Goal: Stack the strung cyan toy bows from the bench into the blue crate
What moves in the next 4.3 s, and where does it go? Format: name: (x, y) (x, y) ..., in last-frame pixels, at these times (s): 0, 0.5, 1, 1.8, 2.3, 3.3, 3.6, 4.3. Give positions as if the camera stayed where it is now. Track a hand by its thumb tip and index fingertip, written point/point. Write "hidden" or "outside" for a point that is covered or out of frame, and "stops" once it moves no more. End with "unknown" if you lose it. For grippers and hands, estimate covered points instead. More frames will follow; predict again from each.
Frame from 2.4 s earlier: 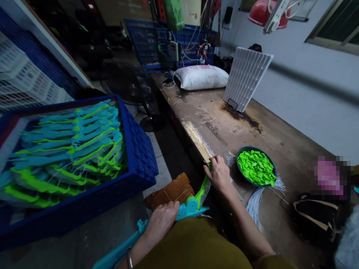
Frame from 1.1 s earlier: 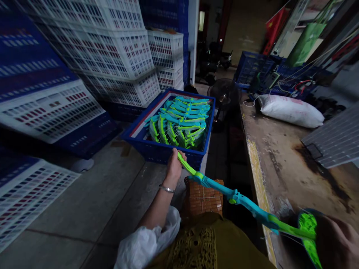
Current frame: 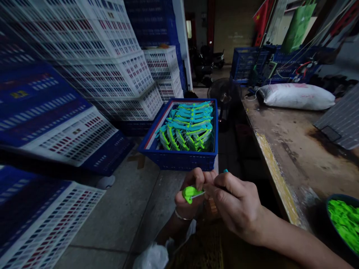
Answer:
cyan and green toy bow: (210, 191) (217, 183) (219, 176) (236, 208) (236, 215) (249, 205) (245, 201) (244, 197)
left hand: (169, 199)/(196, 190) (183, 192)/(202, 184) (213, 163)/(217, 169) (212, 166)/(215, 166) (211, 162)/(217, 160) (223, 168)/(222, 171) (225, 168)/(225, 172) (230, 167)/(228, 175)
right hand: (215, 196)/(202, 187) (214, 189)/(206, 189) (218, 177)/(210, 170) (223, 173)/(216, 166) (239, 164)/(231, 170) (248, 160)/(248, 167) (232, 174)/(233, 176) (240, 169)/(236, 173)

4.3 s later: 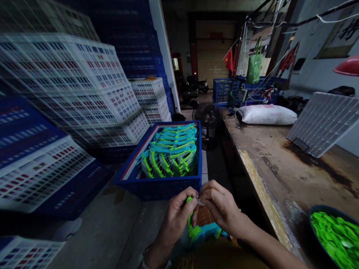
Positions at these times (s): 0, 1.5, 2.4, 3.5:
cyan and green toy bow: (209, 231) (178, 262) (200, 267) outside
left hand: (197, 197)/(198, 205) (181, 218)/(181, 228) (198, 219)/(196, 230) (152, 227)/(154, 237)
right hand: (203, 200)/(200, 204) (184, 220)/(183, 226) (207, 221)/(205, 227) (168, 232)/(172, 246)

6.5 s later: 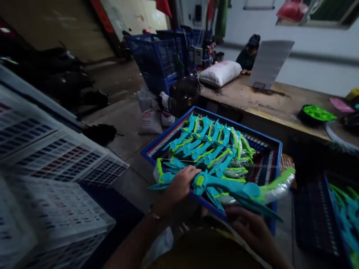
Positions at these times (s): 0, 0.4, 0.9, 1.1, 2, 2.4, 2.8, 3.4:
cyan and green toy bow: (209, 182) (197, 178) (190, 185) (190, 185) (194, 178) stops
left hand: (191, 179)/(202, 171) (181, 173)/(192, 172) (178, 179)/(189, 177) (177, 180)/(189, 178) (183, 171)/(192, 169) (182, 173)/(192, 169) (182, 173)/(194, 165) (184, 171)/(193, 170)
right hand: (231, 223)/(225, 211) (219, 203)/(216, 202) (211, 209)/(214, 195) (212, 207)/(214, 195) (207, 201)/(212, 190) (216, 182)/(221, 175) (215, 185)/(214, 183) (205, 201)/(213, 189)

